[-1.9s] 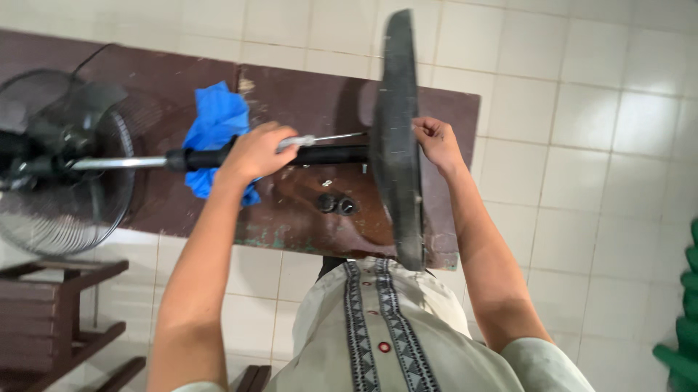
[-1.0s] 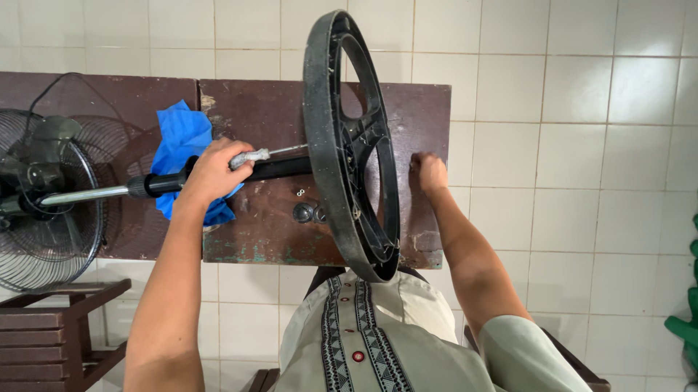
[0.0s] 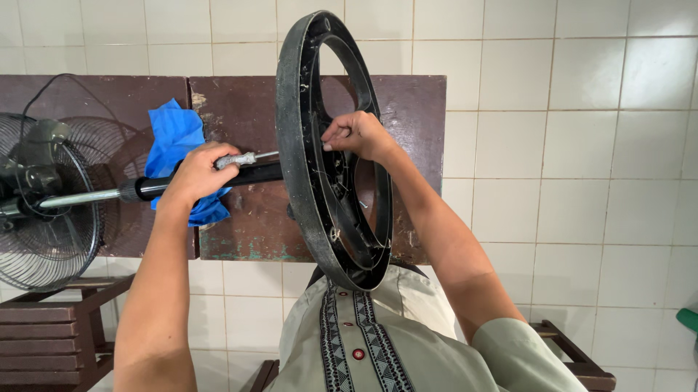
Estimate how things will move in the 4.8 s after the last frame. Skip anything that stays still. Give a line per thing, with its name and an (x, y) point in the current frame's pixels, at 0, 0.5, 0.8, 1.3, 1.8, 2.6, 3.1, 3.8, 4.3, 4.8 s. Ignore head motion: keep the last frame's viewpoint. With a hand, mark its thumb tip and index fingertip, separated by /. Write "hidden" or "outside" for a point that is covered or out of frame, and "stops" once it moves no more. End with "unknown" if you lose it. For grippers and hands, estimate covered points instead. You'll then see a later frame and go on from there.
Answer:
black pedestal fan with round base: (245, 174) (245, 173) (244, 174) (243, 174) (244, 174) (242, 174) (241, 175) (230, 178) stops
clear-handled screwdriver: (246, 158) (244, 158) (244, 158) (244, 159) (244, 159) (243, 159) (232, 135) hidden hidden hidden
left hand: (233, 168)/(236, 155) (233, 169)/(235, 156) (233, 169)/(235, 158) (232, 170)/(235, 158) (232, 171)/(234, 158) (231, 171)/(233, 157) (228, 146)/(229, 142) (299, 135)/(301, 134) stops

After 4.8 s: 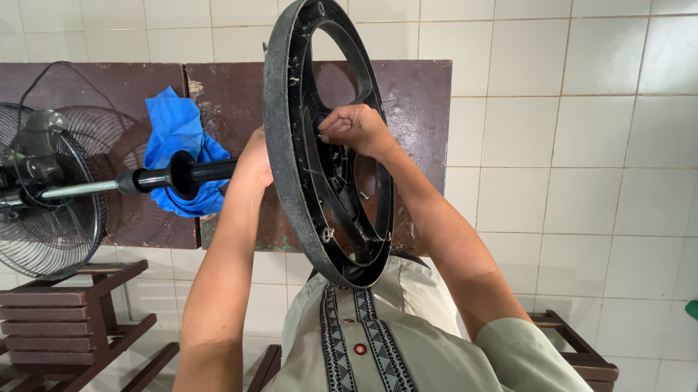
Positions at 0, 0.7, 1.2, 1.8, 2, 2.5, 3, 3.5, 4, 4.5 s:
black pedestal fan with round base: (227, 169) (229, 168) (229, 168) (231, 166) (232, 167) (228, 169) (236, 164) (244, 165) (236, 170) (227, 172)
clear-handled screwdriver: hidden hidden hidden (261, 86) (263, 92) (278, 115) (294, 106) (263, 111) (260, 145) (263, 143)
left hand: (293, 127)/(298, 128) (295, 129)/(300, 128) (296, 131)/(301, 127) (297, 138)/(298, 131) (295, 136)/(299, 131) (296, 131)/(305, 127) (311, 123)/(316, 125) (272, 124)/(267, 121) (255, 153)/(252, 141) (258, 152)/(256, 141)
right hand: (324, 135)/(323, 130) (325, 135)/(323, 131) (322, 135)/(323, 129) (322, 135)/(322, 129) (322, 135)/(322, 129) (338, 131)/(334, 126) (352, 109)/(351, 97) (351, 106)/(358, 84) (341, 112)/(345, 71) (330, 119)/(333, 82)

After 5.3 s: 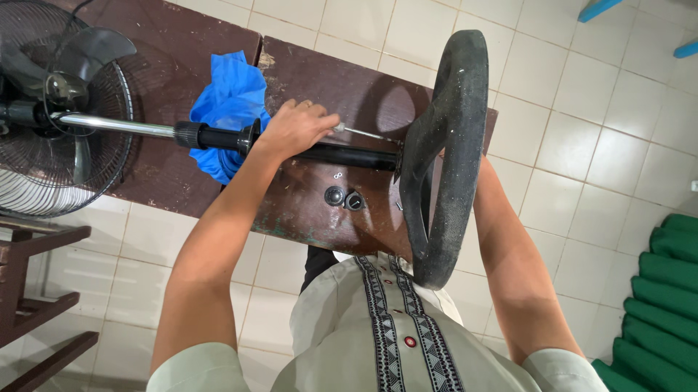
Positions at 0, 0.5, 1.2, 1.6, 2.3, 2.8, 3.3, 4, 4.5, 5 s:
left hand: (332, 134)/(330, 124) (332, 134)/(332, 126) (341, 142)/(335, 129) (343, 136)/(340, 126) (349, 136)/(349, 127) (349, 134)/(353, 123) (357, 138)/(354, 132) (345, 133)/(352, 128) (344, 131)/(353, 126) (341, 137)/(352, 126)
right hand: (418, 131)/(424, 107) (419, 131)/(426, 109) (418, 128)/(425, 106) (421, 129)/(427, 109) (425, 130)/(432, 111) (427, 130)/(432, 114) (429, 129)/(434, 115) (447, 149)/(452, 142) (435, 139)/(441, 125) (430, 134)/(434, 108)

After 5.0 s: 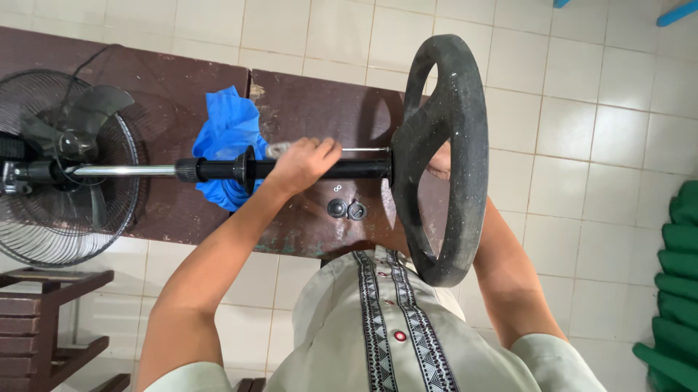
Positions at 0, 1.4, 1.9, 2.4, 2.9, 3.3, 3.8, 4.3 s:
clear-handled screwdriver: (329, 149) (332, 157) (332, 164) (334, 163) (328, 149) stops
left hand: (327, 159)/(336, 147) (347, 158)/(344, 160) (344, 169)/(349, 159) (331, 169)/(359, 157) (324, 152)/(332, 145) (327, 156)/(331, 147) stops
right hand: (410, 146)/(411, 121) (409, 151)/(405, 133) (410, 152)/(406, 146) (406, 151)/(401, 142) (416, 151)/(408, 162) stops

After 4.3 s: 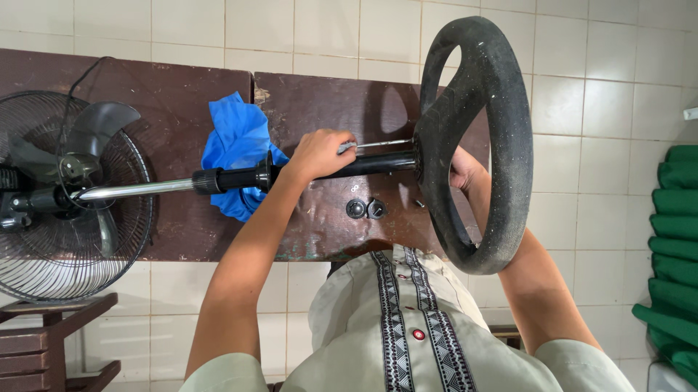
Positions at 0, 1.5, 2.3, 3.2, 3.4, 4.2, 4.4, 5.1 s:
left hand: (352, 150)/(352, 143) (362, 153)/(360, 144) (368, 153)/(365, 147) (363, 156)/(370, 147) (365, 157)/(364, 150) (360, 154)/(360, 141) (351, 156)/(359, 141) (344, 158)/(351, 145)

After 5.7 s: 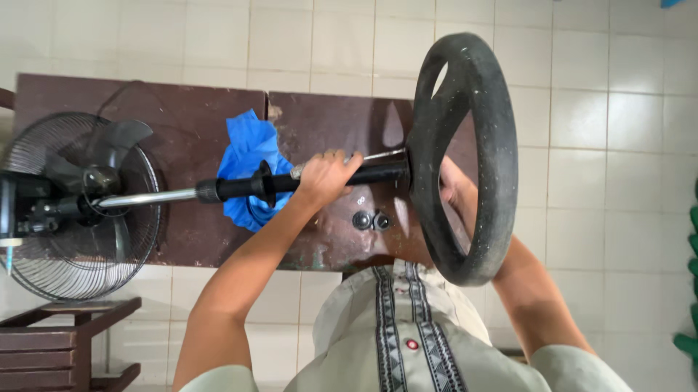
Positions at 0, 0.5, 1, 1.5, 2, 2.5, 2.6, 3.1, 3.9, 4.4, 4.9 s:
black pedestal fan with round base: (304, 181) (298, 178) (294, 175) (292, 180) (294, 183) (285, 189) (284, 186) (295, 178) (336, 173) (344, 165) (327, 172)
clear-handled screwdriver: (349, 161) (341, 167) (319, 186) (200, 215) (195, 204) (165, 204) (158, 199) (107, 190) (122, 184) (154, 163) (188, 187)
left hand: (348, 188)/(356, 155) (347, 190)/(356, 157) (319, 186)/(321, 171) (183, 191)/(200, 199) (186, 181)/(193, 186) (167, 178)/(174, 182) (160, 174)/(166, 180) (115, 150)/(108, 158) (145, 121)/(120, 140) (172, 110)/(123, 130) (195, 158)/(186, 162)
right hand: (429, 152)/(418, 162) (417, 150)/(405, 160) (414, 152)/(406, 159) (416, 151)/(407, 162) (415, 152)/(404, 166) (419, 158)/(404, 166) (420, 161)/(405, 167) (424, 180)/(416, 179) (417, 183)/(412, 180) (425, 175)/(417, 177) (434, 160)/(420, 165)

